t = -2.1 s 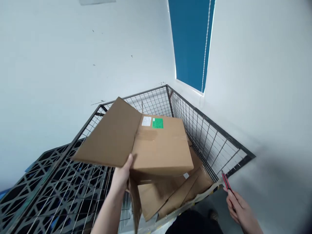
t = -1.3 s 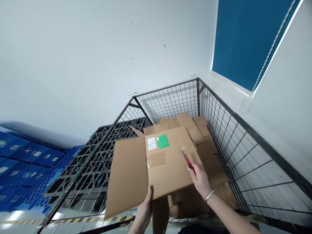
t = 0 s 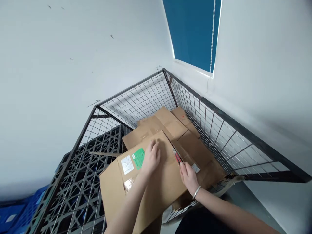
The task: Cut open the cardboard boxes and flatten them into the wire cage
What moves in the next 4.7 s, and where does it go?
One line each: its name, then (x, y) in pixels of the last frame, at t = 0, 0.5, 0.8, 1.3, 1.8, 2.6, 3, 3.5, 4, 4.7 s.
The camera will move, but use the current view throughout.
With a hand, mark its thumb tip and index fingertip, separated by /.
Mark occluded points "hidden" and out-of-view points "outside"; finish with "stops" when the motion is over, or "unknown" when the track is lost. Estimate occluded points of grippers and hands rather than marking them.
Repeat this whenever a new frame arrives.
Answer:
cardboard box with green and white labels: (146, 179) (152, 176) (152, 174) (152, 175) (145, 175) (162, 175) (170, 159) (156, 164) (162, 173) (158, 173)
red utility knife: (178, 157) (187, 154) (185, 151) (187, 153) (199, 181) (212, 157) (217, 147) (196, 154) (191, 153) (133, 191)
left hand: (158, 151)/(159, 144) (172, 145)/(178, 143) (173, 144)/(180, 142) (175, 144)/(181, 143) (183, 153)/(174, 152) (155, 144)/(154, 147) (129, 161)/(136, 155) (112, 171)/(114, 174) (132, 193)/(130, 195) (134, 195)/(134, 196)
right hand: (181, 164)/(179, 169) (192, 162)/(190, 155) (189, 158)/(187, 152) (192, 161)/(190, 156) (205, 189)/(200, 179) unknown

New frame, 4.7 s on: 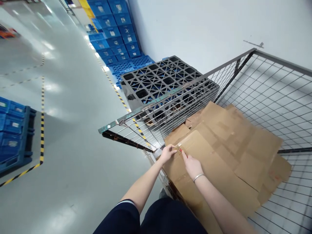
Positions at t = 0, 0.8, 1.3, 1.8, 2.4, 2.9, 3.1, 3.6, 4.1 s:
cardboard box with green and white labels: (207, 179) (198, 175) (194, 168) (200, 169) (206, 179) (214, 181) (212, 184) (204, 186) (208, 184)
red utility knife: (182, 151) outside outside (221, 227) (228, 220) outside outside (208, 173) (238, 170)
left hand: (177, 151)/(175, 150) (180, 152)/(174, 150) (180, 149)/(176, 149) (192, 183)/(190, 176) (205, 194)/(199, 187) (210, 194)/(202, 188) (205, 201)/(199, 198) (190, 208)/(185, 203) (187, 179)/(186, 170)
right hand: (190, 160)/(184, 152) outside/(231, 231) outside (219, 228)/(214, 227) (228, 227)/(224, 221) outside outside (207, 187)/(207, 176) (237, 183)/(235, 180)

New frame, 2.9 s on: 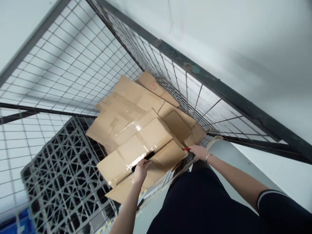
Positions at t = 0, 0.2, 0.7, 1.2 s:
cardboard box with green and white labels: (141, 156) (143, 160) (148, 163) (144, 162)
red utility knife: (187, 149) (188, 131) (139, 157) (120, 143)
left hand: (151, 161)/(149, 166) (154, 169)/(153, 173) (160, 183)/(160, 183) (148, 175)/(143, 173)
right hand: (192, 149)/(190, 149) (191, 137)/(189, 134) (148, 161)/(142, 157) (129, 148)/(131, 145)

